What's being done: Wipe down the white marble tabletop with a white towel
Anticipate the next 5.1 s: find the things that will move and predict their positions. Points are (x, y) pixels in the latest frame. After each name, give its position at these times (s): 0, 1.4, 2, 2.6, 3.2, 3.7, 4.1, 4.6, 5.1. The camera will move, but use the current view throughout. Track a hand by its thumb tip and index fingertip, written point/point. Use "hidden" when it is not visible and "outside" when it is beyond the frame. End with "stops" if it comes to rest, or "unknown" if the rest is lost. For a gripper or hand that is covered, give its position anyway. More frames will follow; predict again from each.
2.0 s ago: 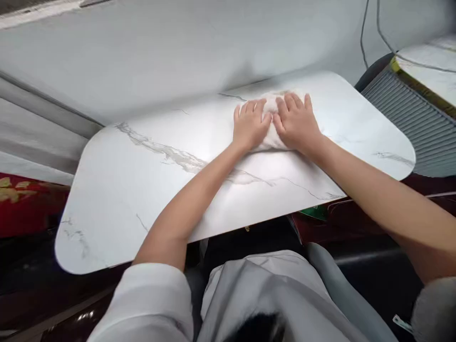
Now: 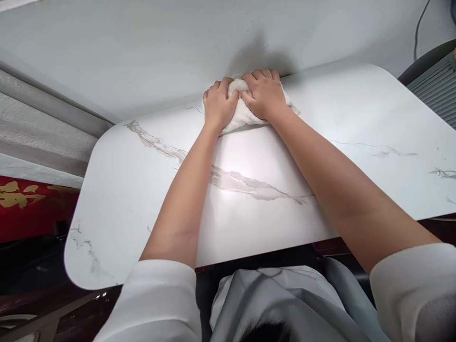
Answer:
white towel: (246, 105) (242, 225) (210, 134) (207, 116) (207, 114) (208, 156) (203, 228) (174, 217) (158, 148)
left hand: (235, 92)/(238, 84) (224, 223)/(225, 196) (195, 129)/(201, 117) (195, 106)/(198, 96) (193, 104)/(194, 94) (193, 150)/(194, 134) (185, 227)/(187, 202) (154, 211)/(158, 188) (144, 143)/(144, 134)
right hand: (241, 88)/(245, 83) (231, 225)/(227, 192) (205, 127)/(208, 118) (200, 99)/(207, 98) (201, 102)/(204, 95) (202, 152)/(202, 130) (192, 236)/(188, 199) (159, 218)/(160, 183) (162, 136)/(161, 131)

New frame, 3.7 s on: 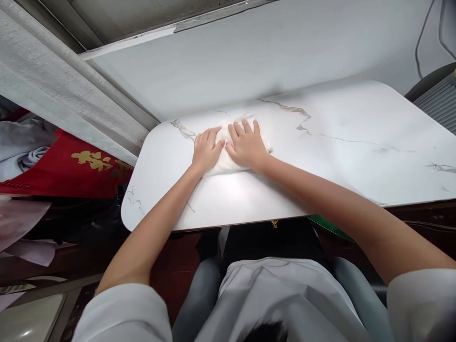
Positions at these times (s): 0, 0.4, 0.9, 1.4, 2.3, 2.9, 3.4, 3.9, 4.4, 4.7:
white towel: (232, 147) (226, 197) (202, 190) (193, 140) (195, 124) (176, 130) (171, 136) (160, 172) (164, 201) (162, 196)
left hand: (221, 141)/(223, 129) (213, 193)/(215, 176) (190, 181)/(193, 166) (183, 135)/(184, 128) (181, 111)/(183, 113) (161, 117)/(164, 118) (154, 127)/(157, 125) (141, 160)/(147, 154) (140, 191)/(146, 180) (142, 198)/(146, 185)
right hand: (228, 142)/(229, 127) (218, 199)/(217, 173) (192, 187)/(195, 163) (198, 130)/(197, 127) (197, 111)/(200, 108) (173, 122)/(178, 113) (166, 132)/(170, 125) (155, 168)/(160, 155) (157, 203)/(159, 179) (160, 194)/(163, 173)

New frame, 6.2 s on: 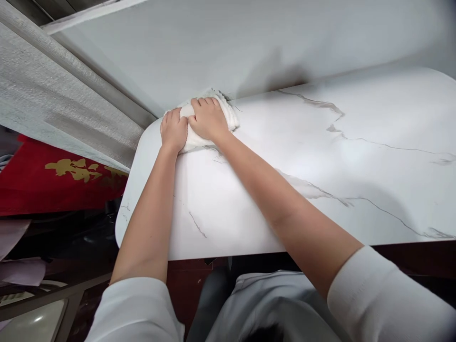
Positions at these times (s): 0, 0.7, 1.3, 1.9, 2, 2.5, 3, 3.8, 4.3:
white towel: (201, 123) (218, 186) (245, 221) (252, 133) (254, 123) (257, 110) (259, 109) (292, 180) (349, 214)
left hand: (183, 118)/(187, 110) (195, 188)/(198, 166) (224, 217)/(225, 193) (239, 128)/(245, 116) (242, 118)/(247, 108) (245, 103)/(251, 95) (246, 102)/(252, 93) (277, 170)/(276, 151) (336, 205)/(329, 176)
right hand: (194, 110)/(197, 109) (201, 190)/(203, 166) (232, 223)/(226, 192) (249, 126)/(243, 119) (253, 116)/(246, 110) (248, 97)/(249, 95) (260, 100)/(251, 91) (291, 173)/(278, 151) (353, 214)/(338, 180)

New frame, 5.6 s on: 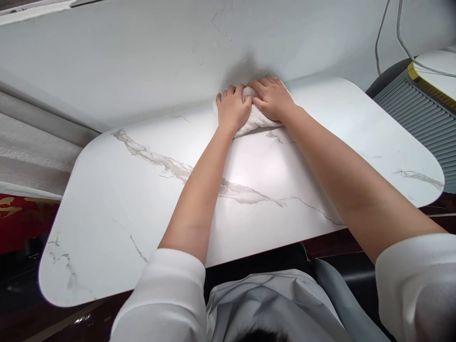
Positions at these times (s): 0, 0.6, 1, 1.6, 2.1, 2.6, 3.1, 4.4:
white towel: (254, 108) (267, 125) (299, 176) (335, 182) (314, 116) (313, 95) (316, 93) (375, 184)
left hand: (245, 96)/(248, 91) (259, 118)/(260, 105) (296, 165)/(289, 145) (331, 167)/(326, 148) (310, 105)/(309, 94) (309, 83)/(309, 76) (314, 80)/(311, 71) (377, 178)/(368, 153)
right hand: (244, 93)/(244, 89) (267, 117)/(258, 107) (304, 170)/(290, 149) (339, 175)/(323, 150) (323, 101)/(323, 94) (323, 81)/(320, 73) (329, 75)/(323, 69) unknown

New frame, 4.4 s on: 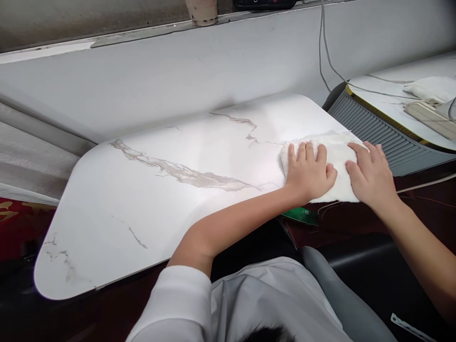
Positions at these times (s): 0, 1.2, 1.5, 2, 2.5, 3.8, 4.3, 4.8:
white towel: (328, 168) (264, 118) (259, 113) (259, 121) (271, 164) (232, 127) (231, 121) (232, 138)
left hand: (327, 163)/(320, 146) (261, 108)/(259, 100) (262, 104)/(258, 93) (257, 114)/(254, 105) (267, 158)/(263, 142) (224, 116)/(227, 110) (222, 111)/(225, 104) (223, 135)/(226, 123)

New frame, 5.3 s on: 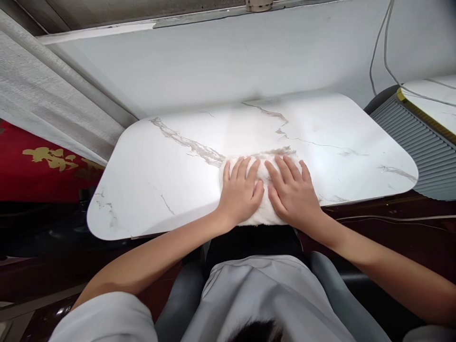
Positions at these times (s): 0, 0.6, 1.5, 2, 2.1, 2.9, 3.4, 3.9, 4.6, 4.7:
white towel: (265, 189) (252, 162) (234, 118) (234, 120) (234, 123) (220, 201) (203, 181) (187, 135) (185, 122) (186, 123)
left hand: (258, 180)/(259, 161) (242, 154)/(245, 140) (228, 109)/(232, 102) (226, 112)/(230, 104) (225, 116)/(229, 108) (207, 193)/(212, 174) (191, 173)/(197, 158) (179, 129)/(183, 120) (177, 112)/(180, 107) (177, 113)/(179, 107)
right hand: (270, 183)/(266, 162) (253, 155)/(247, 139) (234, 104)/(234, 101) (238, 111)/(233, 103) (236, 117)/(232, 107) (217, 197)/(213, 173) (202, 175)/(198, 156) (196, 122)/(192, 120) (188, 110)/(190, 107) (185, 109)/(190, 108)

